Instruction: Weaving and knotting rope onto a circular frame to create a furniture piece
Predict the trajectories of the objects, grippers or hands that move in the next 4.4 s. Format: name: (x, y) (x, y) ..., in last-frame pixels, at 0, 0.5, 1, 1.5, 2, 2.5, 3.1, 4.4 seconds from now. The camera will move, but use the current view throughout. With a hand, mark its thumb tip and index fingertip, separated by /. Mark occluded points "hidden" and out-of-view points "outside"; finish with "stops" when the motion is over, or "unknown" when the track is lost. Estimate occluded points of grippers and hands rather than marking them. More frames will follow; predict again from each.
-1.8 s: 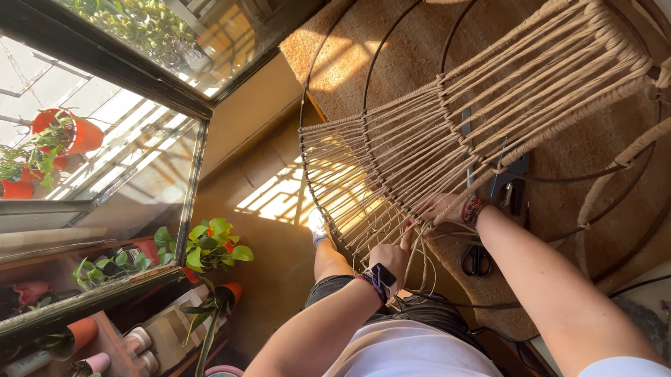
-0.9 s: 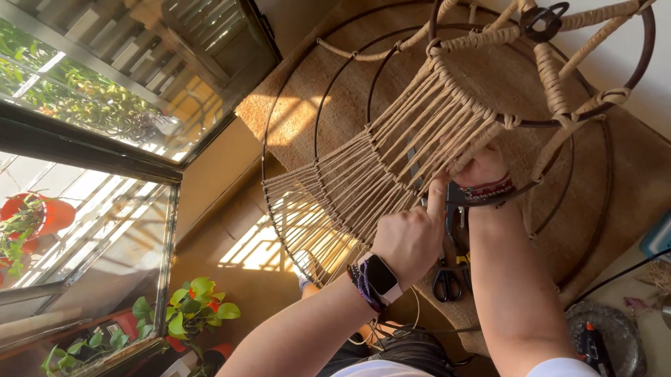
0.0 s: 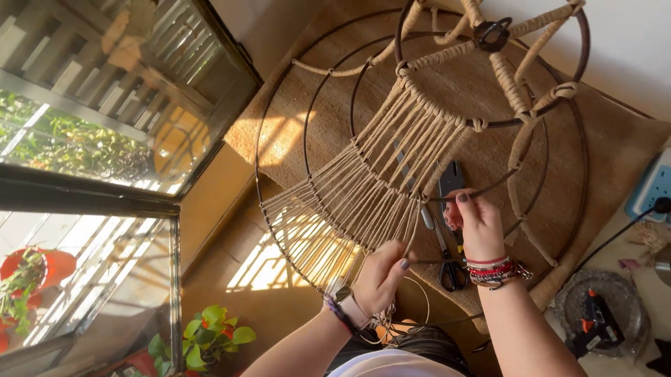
loose beige rope strand: (404, 257) (412, 275) (394, 303) (396, 321) (394, 320) (394, 328) (393, 340) (377, 336)
left hand: (403, 259)/(411, 265) (414, 271)/(412, 274) (390, 281)/(386, 283) (397, 254)/(406, 267) (377, 272)/(388, 288) (380, 299)/(378, 327) (367, 293)/(365, 319) (351, 337)/(349, 357)
right hand: (462, 195)/(449, 201) (485, 199)/(469, 212) (395, 328)/(390, 325) (411, 346)/(401, 336) (407, 332)/(396, 324) (389, 350)/(380, 356) (401, 374)/(427, 347) (349, 375)/(350, 373)

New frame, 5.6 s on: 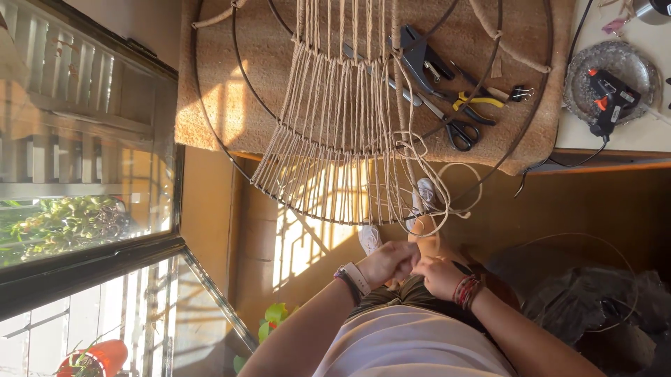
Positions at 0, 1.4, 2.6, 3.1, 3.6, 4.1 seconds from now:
left hand: (411, 249)/(415, 267) (412, 246)/(415, 236) (399, 249)/(407, 253) (421, 253)/(421, 235) (424, 218)/(410, 210) (438, 245)/(433, 249)
right hand: (420, 271)/(417, 274) (435, 217)/(429, 217) (446, 226)/(447, 221) (448, 229)/(453, 243) (457, 234)/(468, 249) (440, 233)/(433, 224)

